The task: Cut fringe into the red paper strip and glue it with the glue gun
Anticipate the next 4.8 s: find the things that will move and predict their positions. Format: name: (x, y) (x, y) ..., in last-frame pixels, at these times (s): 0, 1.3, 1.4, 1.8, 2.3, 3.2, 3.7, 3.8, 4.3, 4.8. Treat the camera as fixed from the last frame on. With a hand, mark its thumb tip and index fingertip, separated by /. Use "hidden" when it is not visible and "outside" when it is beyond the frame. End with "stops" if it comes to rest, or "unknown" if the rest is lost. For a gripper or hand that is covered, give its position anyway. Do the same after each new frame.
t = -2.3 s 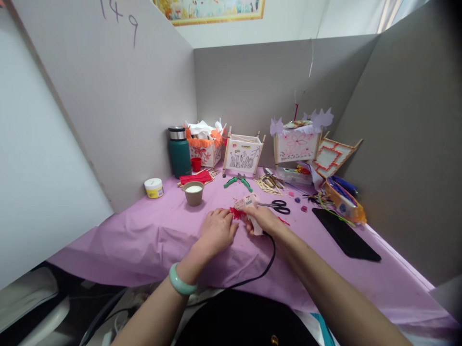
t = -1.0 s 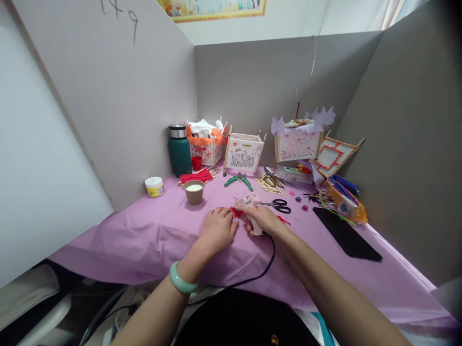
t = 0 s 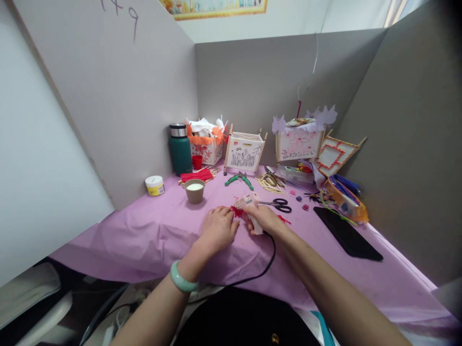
pink hot glue gun: (250, 203) (251, 203) (251, 203) (259, 202) (252, 202) (251, 202) (254, 189) (250, 185) (238, 189) (241, 196)
left hand: (238, 221)/(237, 217) (238, 221)/(236, 216) (238, 221)/(236, 216) (238, 218)/(235, 213) (241, 221)/(237, 216) (240, 221)/(238, 215) (241, 210)/(242, 211) (248, 209)/(248, 214) (240, 207)/(236, 214) (240, 212)/(240, 215)
right hand: (240, 207)/(247, 220) (243, 207)/(248, 222) (243, 206)/(248, 221) (252, 204)/(251, 213) (242, 201)/(245, 217) (241, 202)/(247, 218) (257, 185)/(242, 199) (252, 182)/(236, 197) (280, 179)/(282, 183) (280, 178)/(283, 183)

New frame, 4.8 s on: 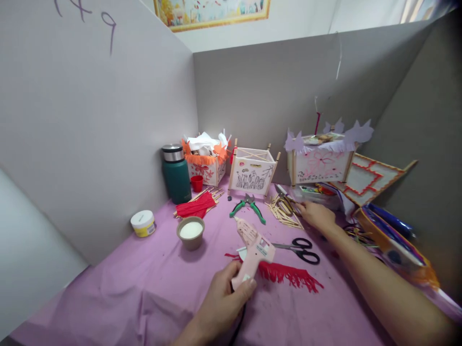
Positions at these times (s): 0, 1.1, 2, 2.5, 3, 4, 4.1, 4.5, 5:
pink hot glue gun: (254, 250) (284, 284) (282, 296) (286, 303) (310, 335) outside outside outside outside
translucent glue stick: hidden (393, 317) (354, 326) (407, 340) (360, 326) outside outside outside outside
left hand: (255, 281)/(255, 281) (283, 342)/(278, 330) outside/(284, 343) outside/(282, 340) outside outside outside outside outside
right hand: (298, 205)/(301, 210) (423, 340)/(402, 320) (372, 323)/(361, 331) outside/(396, 321) (390, 324)/(362, 312) outside outside outside outside

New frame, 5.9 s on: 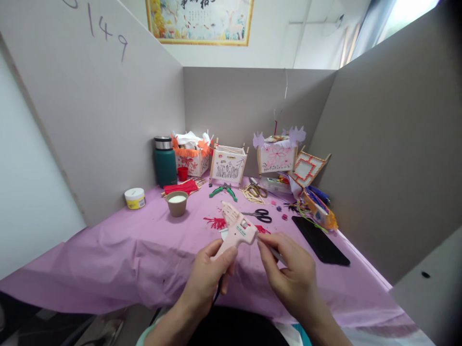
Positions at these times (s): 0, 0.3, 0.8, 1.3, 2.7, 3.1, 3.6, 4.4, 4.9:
pink hot glue gun: (238, 230) (239, 229) (241, 227) (280, 211) (232, 215) stops
translucent glue stick: (272, 250) (269, 243) (278, 249) (320, 229) (247, 202) stops
left hand: (236, 246)/(235, 258) (242, 250)/(239, 249) (244, 250)/(241, 247) (250, 251)/(252, 243) (221, 233)/(217, 228) stops
right hand: (261, 248)/(256, 241) (265, 241)/(262, 236) (247, 253)/(243, 236) (267, 216)/(259, 211) (224, 216)/(226, 230) stops

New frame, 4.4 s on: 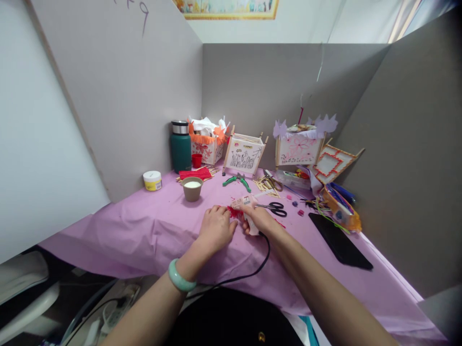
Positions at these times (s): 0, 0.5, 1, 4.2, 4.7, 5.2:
pink hot glue gun: (248, 204) (247, 204) (247, 205) hidden hidden (258, 199)
left hand: (236, 221)/(232, 215) (236, 220)/(232, 215) (236, 221)/(232, 215) (258, 202)/(271, 203) unknown

